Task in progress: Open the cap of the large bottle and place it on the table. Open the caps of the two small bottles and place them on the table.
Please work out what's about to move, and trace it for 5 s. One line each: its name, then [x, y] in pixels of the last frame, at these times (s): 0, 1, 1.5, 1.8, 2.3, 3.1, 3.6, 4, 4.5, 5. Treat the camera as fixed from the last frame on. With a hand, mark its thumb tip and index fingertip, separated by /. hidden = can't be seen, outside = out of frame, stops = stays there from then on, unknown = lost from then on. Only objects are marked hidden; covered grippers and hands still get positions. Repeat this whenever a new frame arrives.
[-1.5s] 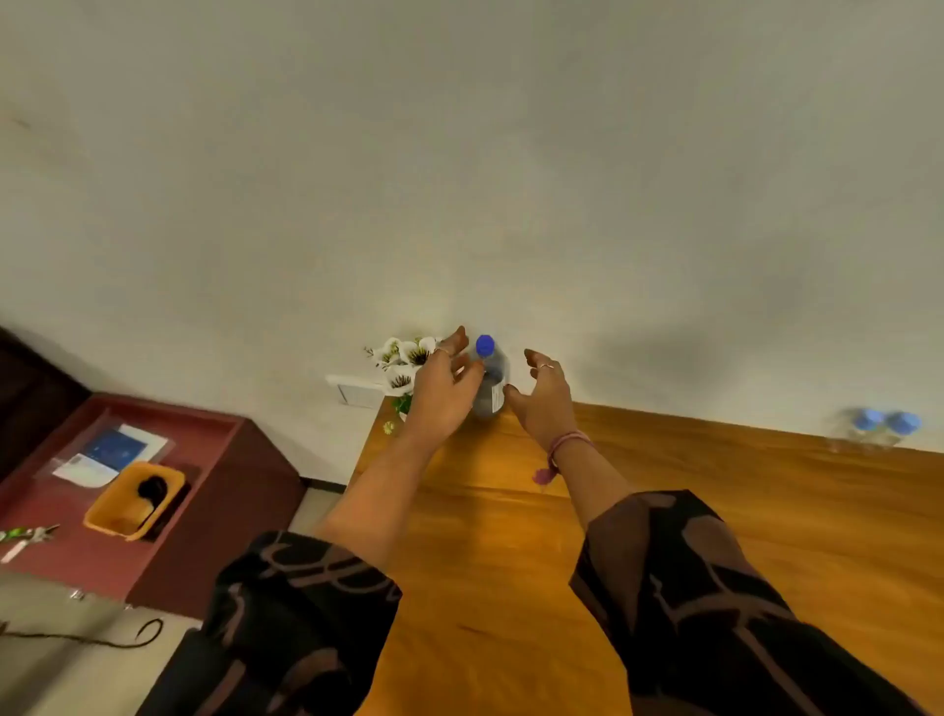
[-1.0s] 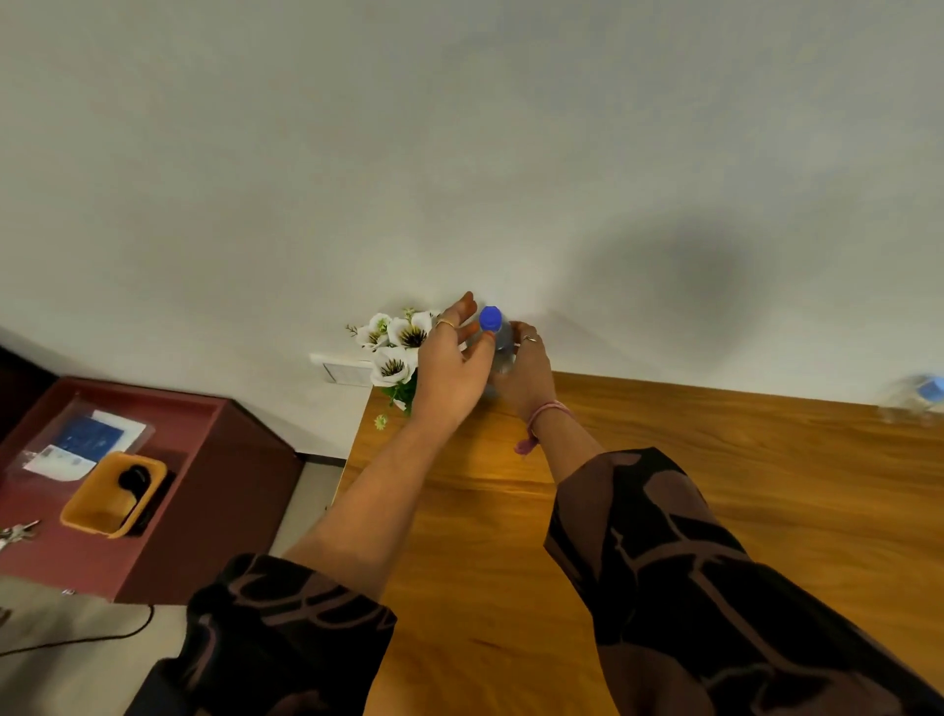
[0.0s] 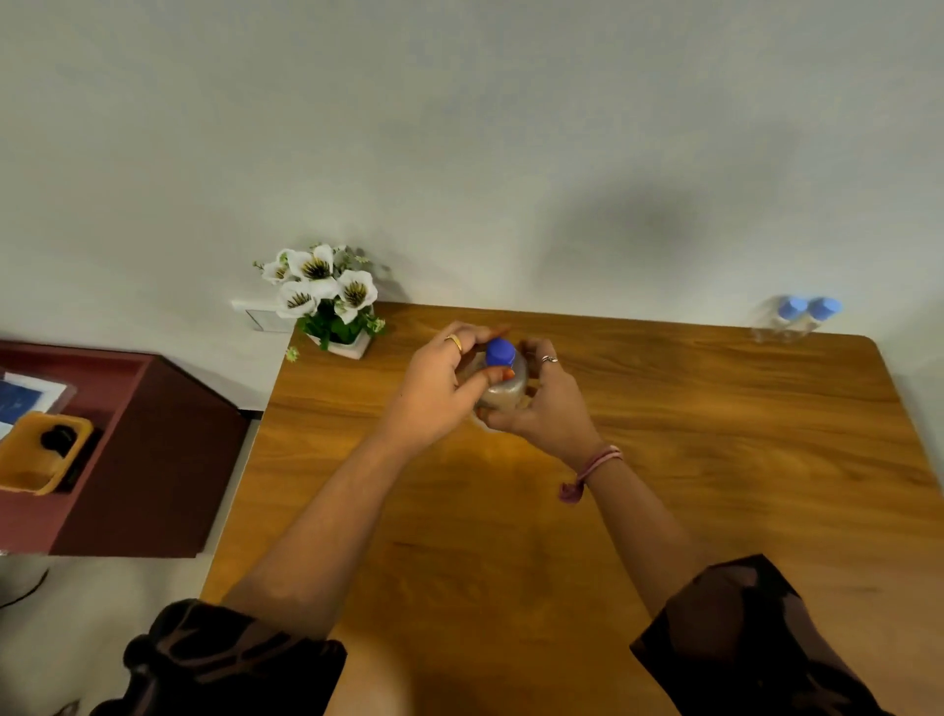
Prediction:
large clear bottle: [503, 387] [679, 584] [663, 581] [662, 549] [640, 540] stops
dark blue cap: [500, 351] [714, 581] [706, 584] [625, 530] [555, 552] [563, 538] stops
small clear bottle: [773, 325] [773, 325] [773, 325] [773, 325] [773, 325] [773, 325] [773, 325] [770, 327] [767, 329] [661, 383]
light blue cap: [792, 307] [792, 307] [792, 307] [792, 307] [792, 307] [792, 307] [792, 307] [792, 307] [792, 313] [709, 344]
left hand: [504, 373]/[505, 333] [706, 585]/[696, 519] [691, 584]/[696, 532] [634, 535]/[620, 503] [568, 560]/[539, 527] [563, 558]/[543, 501] [592, 401]/[595, 400] [633, 392]/[650, 397] [637, 394]/[642, 395] [687, 418]/[634, 361]
right hand: [475, 412]/[507, 347] [641, 609]/[669, 523] [641, 613]/[672, 528] [642, 586]/[676, 510] [621, 575]/[658, 503] [698, 547]/[689, 501] [817, 351]/[833, 326] [782, 325]/[802, 301] [789, 311]/[795, 307] [707, 358]/[703, 328]

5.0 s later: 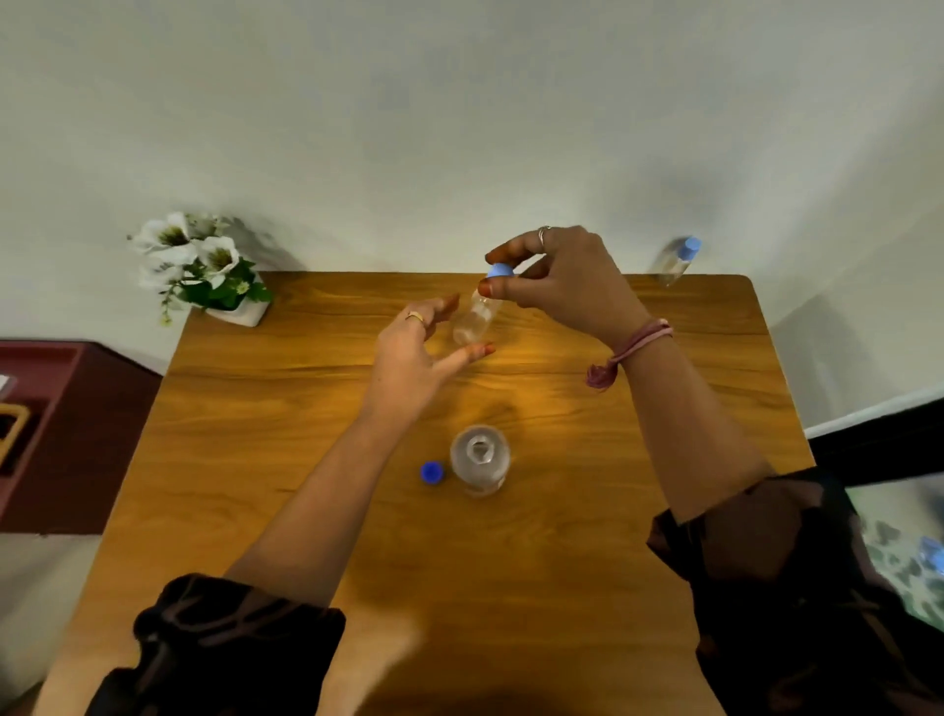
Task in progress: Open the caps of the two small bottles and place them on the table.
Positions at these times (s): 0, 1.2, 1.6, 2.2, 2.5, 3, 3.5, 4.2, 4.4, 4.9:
small clear bottle: [476, 317] [300, 506] [314, 523] [371, 540] [403, 534] [413, 537] stops
light blue cap: [499, 275] [299, 482] [325, 482] [417, 546] [455, 544] stops
left hand: [490, 345]/[454, 300] [318, 527]/[307, 489] [334, 533]/[318, 504] [389, 563]/[372, 523] [414, 558]/[393, 518] [428, 553]/[409, 517] [420, 562]/[403, 510] [386, 452]/[397, 434] [421, 405]/[434, 389] [482, 335]/[500, 320]
right hand: [483, 285]/[487, 259] [267, 516]/[281, 440] [288, 514]/[334, 480] [407, 568]/[420, 532] [447, 558]/[459, 529] [455, 552]/[467, 520] [453, 557]/[467, 517] [575, 440]/[572, 437] [629, 357]/[626, 358] [687, 274]/[712, 244]

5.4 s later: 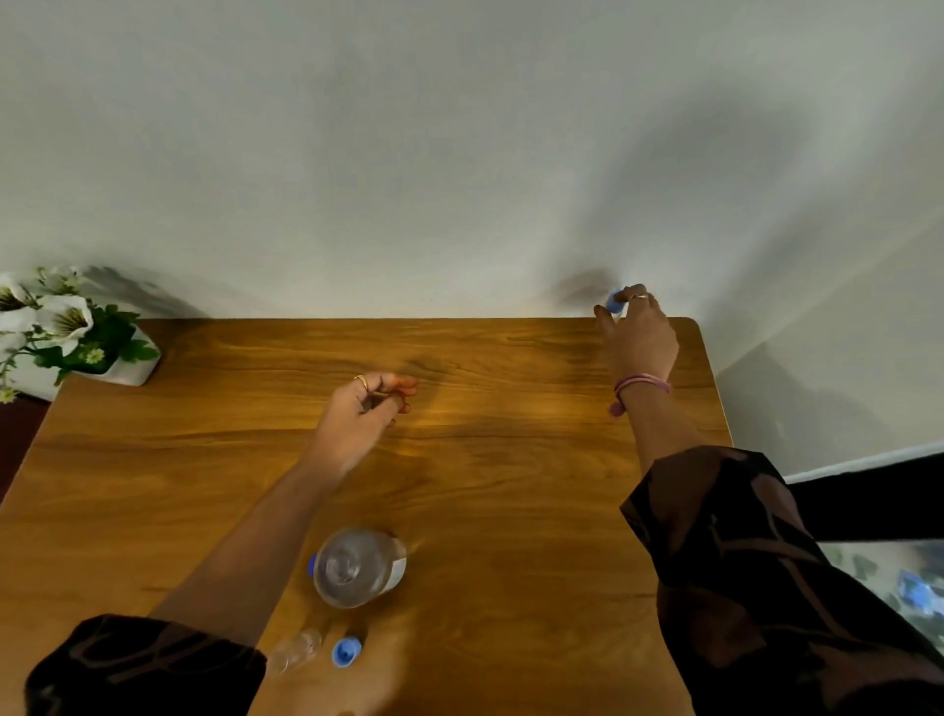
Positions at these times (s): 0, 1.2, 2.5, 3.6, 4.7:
small clear bottle: [606, 320] [228, 504] [176, 702] [393, 661] [388, 681]
light blue cap: [615, 301] [182, 498] outside [450, 657] [445, 668]
left hand: [399, 398]/[415, 382] [244, 533]/[230, 484] outside/[186, 683] [403, 681]/[382, 632] outside/[319, 669]
right hand: [603, 306]/[618, 300] [180, 512]/[180, 474] outside [447, 671]/[462, 621] [474, 671]/[467, 612]

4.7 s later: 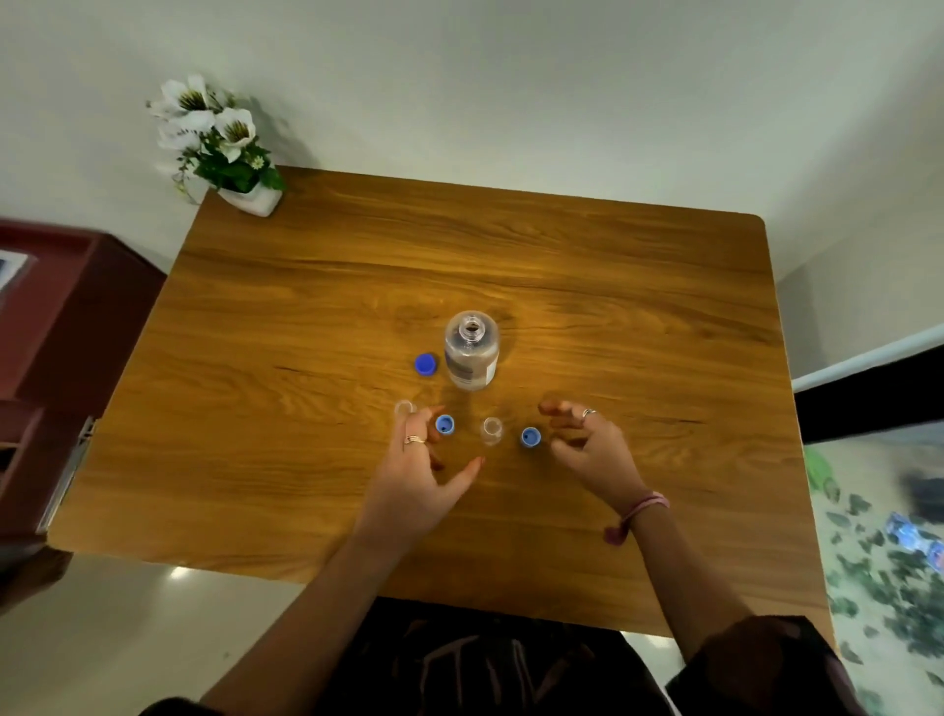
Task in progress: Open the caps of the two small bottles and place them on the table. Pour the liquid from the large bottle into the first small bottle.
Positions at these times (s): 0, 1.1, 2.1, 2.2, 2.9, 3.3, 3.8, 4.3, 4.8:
large clear bottle: [472, 350] [479, 352] [546, 136] [556, 91] outside outside outside stops
small clear bottle: [406, 410] [399, 398] [407, 111] [404, 58] outside outside outside outside outside
left hand: [479, 462]/[443, 407] [413, 415]/[391, 381] [435, 139]/[419, 74] [431, 78]/[412, 6] outside outside outside outside outside
right hand: [552, 440]/[548, 404] [447, 375]/[478, 327] [471, 149]/[537, 6] [477, 106]/outside outside outside outside outside outside

